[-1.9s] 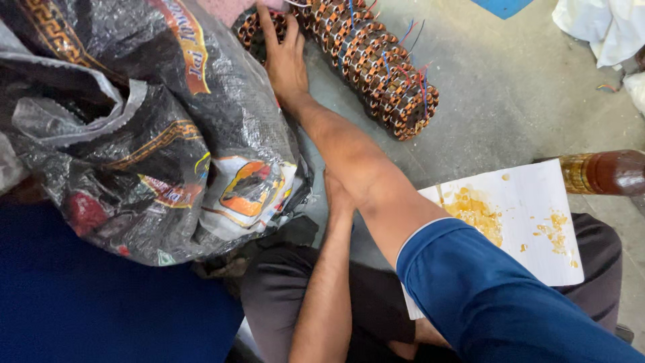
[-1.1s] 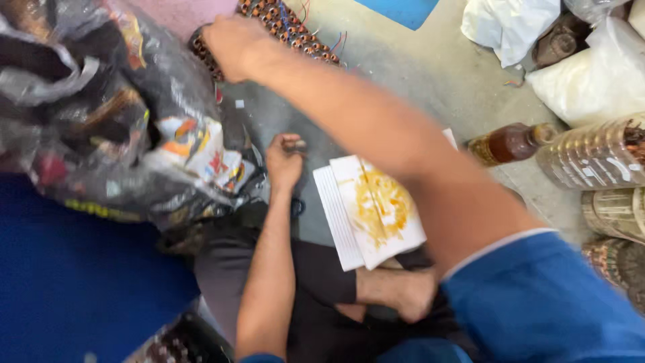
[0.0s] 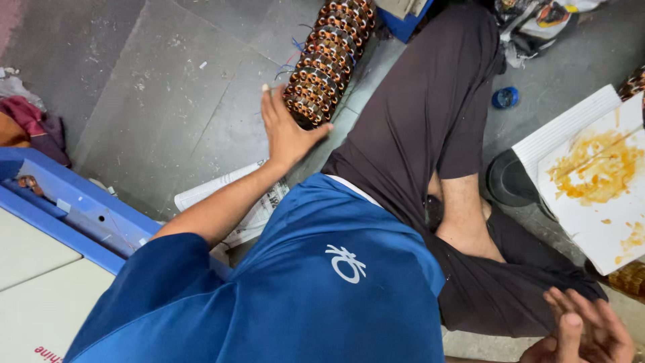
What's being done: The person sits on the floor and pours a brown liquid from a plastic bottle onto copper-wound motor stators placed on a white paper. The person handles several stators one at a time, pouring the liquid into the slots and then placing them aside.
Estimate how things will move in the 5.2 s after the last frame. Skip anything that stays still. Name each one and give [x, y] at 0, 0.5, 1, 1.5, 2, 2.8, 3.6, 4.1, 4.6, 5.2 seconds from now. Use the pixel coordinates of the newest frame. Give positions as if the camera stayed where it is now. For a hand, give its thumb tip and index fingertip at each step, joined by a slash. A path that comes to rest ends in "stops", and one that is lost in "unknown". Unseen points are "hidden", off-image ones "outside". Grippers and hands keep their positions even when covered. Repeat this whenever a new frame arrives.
plastic bottle of brown liquid: [627, 279] [627, 279] [627, 279] [627, 279] [627, 279] [627, 279] [627, 279] outside outside outside
copper-wound motor stator: [306, 105] [308, 114] [570, 166] [560, 226] [624, 201] [609, 162] [584, 160] [577, 150] [559, 151] [588, 158]
left hand: [331, 125]/[278, 83] [328, 140]/[294, 70] [516, 145]/[617, 48] [512, 264]/[630, 145] [636, 131]/outside [582, 139]/[589, 108] [580, 146]/[558, 138] [585, 121]/[538, 124] [544, 122]/[518, 128] [585, 124]/[555, 126]
right hand: [570, 323]/[593, 312] [532, 303]/[563, 302] [459, 247]/[551, 214] [480, 272]/[610, 213] [558, 229]/outside [599, 169]/outside [591, 136]/outside [614, 259]/outside outside outside

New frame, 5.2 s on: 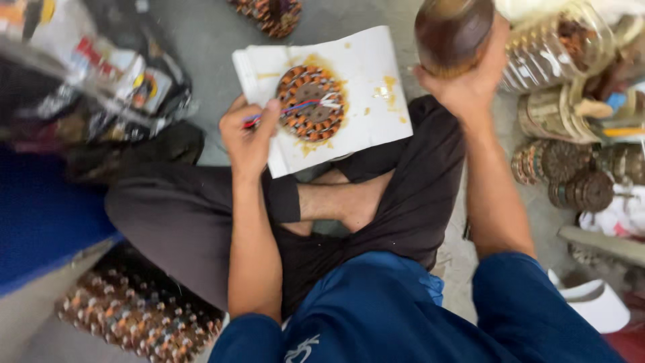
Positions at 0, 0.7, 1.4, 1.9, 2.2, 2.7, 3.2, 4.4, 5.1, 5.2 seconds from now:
plastic bottle of brown liquid: [453, 32] [395, 88] [399, 87] [398, 95] [404, 102] [402, 82] [390, 69] [363, 60] [355, 72] [353, 79]
left hand: [276, 105]/[272, 125] [279, 101]/[279, 122] [279, 100]/[277, 115] [276, 99]/[274, 110] [276, 100]/[273, 113] [275, 101]/[273, 115] [272, 99]/[274, 111] [251, 96]/[269, 117] [260, 102]/[277, 113] [262, 103]/[278, 111]
right hand: [421, 71]/[480, 18] [407, 98]/[406, 61] [416, 104]/[408, 59] [417, 105]/[409, 64] [421, 119]/[413, 74] [412, 95]/[414, 53] [408, 84]/[400, 41] [387, 74]/[374, 25] [379, 82]/[362, 37] [378, 84]/[360, 42]

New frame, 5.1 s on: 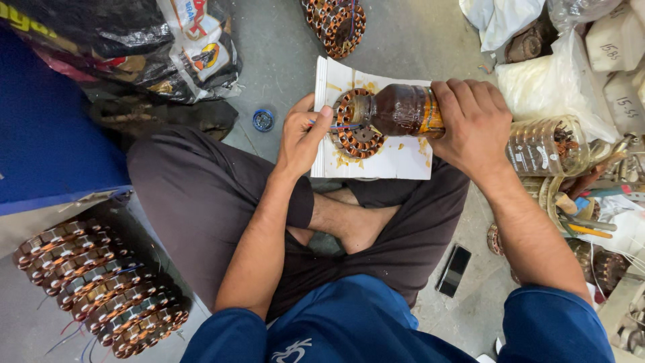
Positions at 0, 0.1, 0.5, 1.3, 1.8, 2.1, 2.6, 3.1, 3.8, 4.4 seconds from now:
plastic bottle of brown liquid: [413, 110] [410, 115] [407, 121] [418, 141] [429, 143] [433, 147] [434, 146] [444, 138] [446, 128] [451, 130]
left hand: [331, 110]/[334, 125] [333, 111]/[336, 123] [339, 119]/[337, 127] [323, 94]/[314, 122] stops
right hand: [432, 124]/[436, 83] [432, 126]/[434, 87] [434, 126]/[430, 91] [443, 149]/[437, 114] [446, 154]/[450, 117] [448, 159]/[452, 123] [457, 156]/[456, 122] [460, 151]/[467, 117] [457, 141]/[468, 107] [456, 142]/[472, 110]

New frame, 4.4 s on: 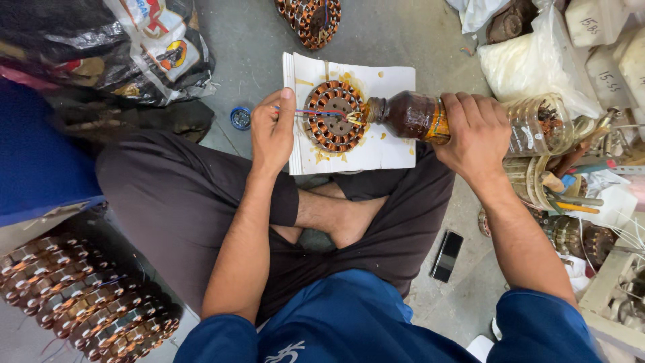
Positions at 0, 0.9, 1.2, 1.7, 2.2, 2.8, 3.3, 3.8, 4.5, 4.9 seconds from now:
plastic bottle of brown liquid: [426, 117] [415, 97] [407, 91] [396, 86] [385, 85] [375, 94] [375, 105] [376, 122] [395, 144] [402, 147]
left hand: [289, 89]/[287, 119] [292, 92]/[286, 121] [292, 92]/[286, 121] [291, 92]/[288, 119] [291, 93]/[288, 120] [295, 94]/[289, 123] [300, 98]/[298, 120] [287, 87]/[289, 115] stops
right hand: [432, 130]/[445, 95] [433, 113]/[438, 77] [426, 104]/[430, 70] [416, 95]/[418, 63] [409, 89]/[409, 60] [403, 98]/[399, 65] [403, 105]/[395, 73] [403, 126]/[396, 93] [413, 154]/[409, 117] [420, 161]/[418, 123]

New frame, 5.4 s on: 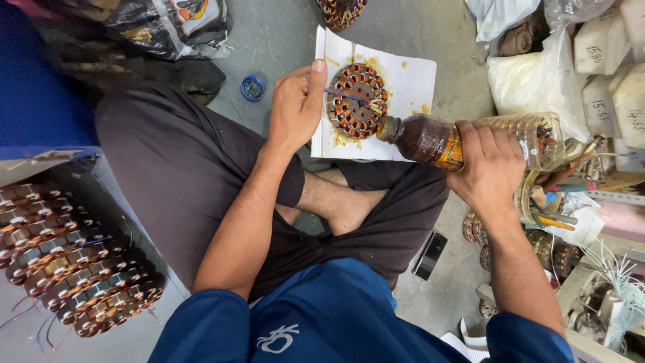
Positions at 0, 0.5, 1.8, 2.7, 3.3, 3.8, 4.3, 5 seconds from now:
plastic bottle of brown liquid: [437, 142] [444, 130] [469, 92] stops
copper-wound motor stator: [357, 101] [357, 103] [350, 102] [356, 85] outside outside outside hidden
left hand: [320, 63]/[312, 93] [319, 65]/[311, 96] [266, 51]/[318, 59] [276, 56]/[321, 55] [212, 59]/[254, 57] [227, 60]/[259, 64] [220, 51]/[251, 55] [220, 170]/[212, 162]
right hand: [442, 160]/[461, 123] [453, 150]/[467, 114] [460, 100]/[514, 107] [341, 128]/[368, 28] outside outside outside [384, 248]/[377, 202]

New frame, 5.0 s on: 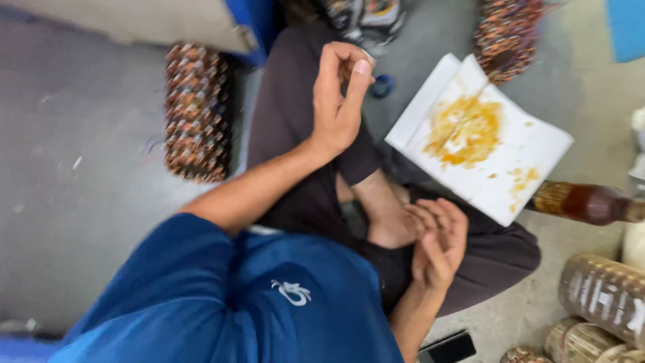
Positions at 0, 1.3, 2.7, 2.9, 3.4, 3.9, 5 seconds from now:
plastic bottle of brown liquid: [582, 203] [582, 203] [582, 203] [582, 203] [582, 203] [582, 203] [525, 190]
copper-wound motor stator: [197, 169] [298, 194] [454, 144] [452, 147] [450, 148] [442, 152] [452, 152]
left hand: [364, 68]/[361, 65] [279, 281]/[277, 141] [444, 113]/[446, 65] [439, 132]/[447, 98] [447, 133]/[443, 126] [456, 122]/[437, 127] [456, 96]/[431, 116]
right hand: [428, 235]/[442, 200] [388, 287]/[396, 244] [458, 149]/[520, 81] [478, 140]/[521, 86] [433, 134]/[448, 97] [554, 214]/[615, 238] [525, 204]/[560, 178]

